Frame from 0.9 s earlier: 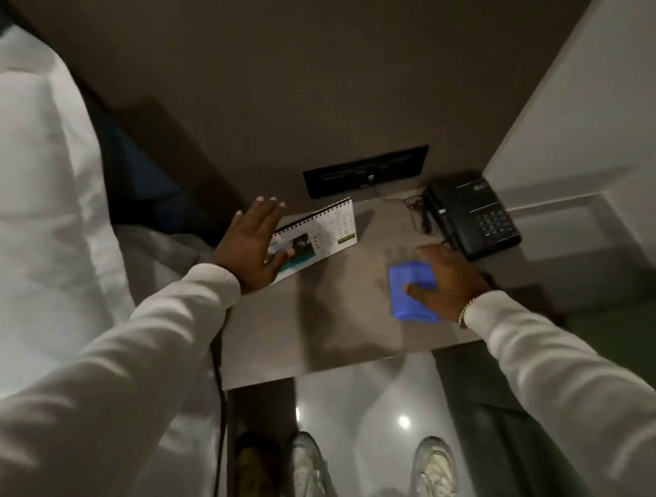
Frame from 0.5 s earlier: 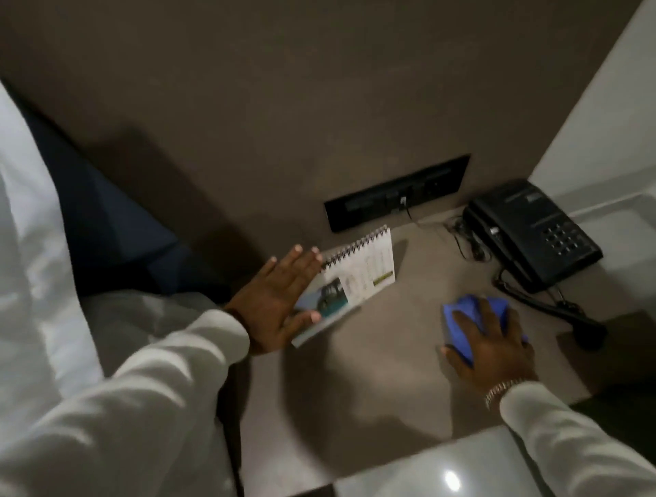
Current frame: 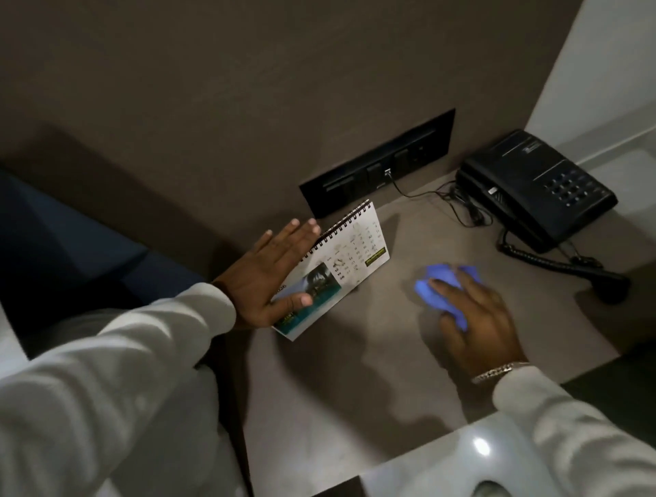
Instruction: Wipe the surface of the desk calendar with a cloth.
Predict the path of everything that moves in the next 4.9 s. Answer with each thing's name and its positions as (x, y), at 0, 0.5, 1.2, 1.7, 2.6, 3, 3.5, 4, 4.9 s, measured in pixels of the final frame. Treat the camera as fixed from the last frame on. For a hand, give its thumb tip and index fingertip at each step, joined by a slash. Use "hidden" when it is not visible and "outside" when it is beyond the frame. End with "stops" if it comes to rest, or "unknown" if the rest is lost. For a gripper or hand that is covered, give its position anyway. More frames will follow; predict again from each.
blue cloth: (451, 293) (339, 293) (317, 300) (326, 301) (359, 260) (350, 256) (356, 267) (353, 269) (330, 290)
right hand: (452, 310)/(436, 284) (329, 296)/(341, 266) (293, 316)/(317, 286) (296, 310)/(327, 284) (343, 260)/(362, 231) (325, 255)/(349, 222) (334, 264)/(357, 233) (337, 269)/(363, 240) (306, 298)/(333, 268)

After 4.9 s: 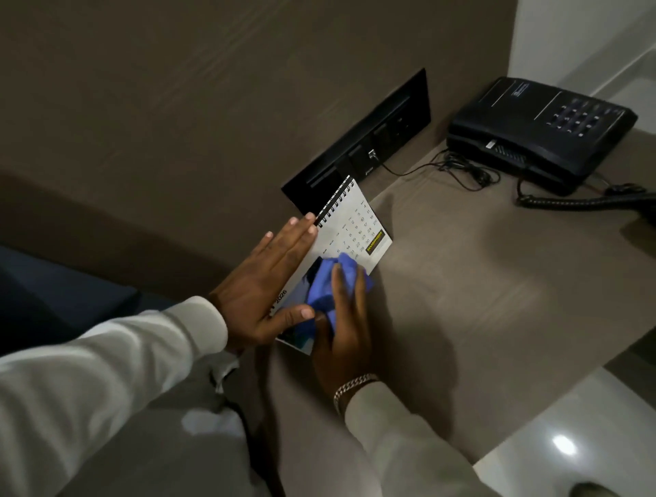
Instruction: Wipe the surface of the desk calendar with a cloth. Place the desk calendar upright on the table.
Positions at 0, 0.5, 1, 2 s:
spiral-bound desk calendar: (328, 263) (323, 263) (311, 263) (298, 269)
blue cloth: (335, 287) (333, 305) (491, 240) (500, 278)
left hand: (313, 304)/(313, 227) (314, 303)/(312, 225) (264, 279)/(219, 234) (194, 311)/(238, 299)
right hand: (314, 305)/(335, 264) (336, 310)/(333, 269) (503, 287)/(468, 234) (344, 162)/(346, 199)

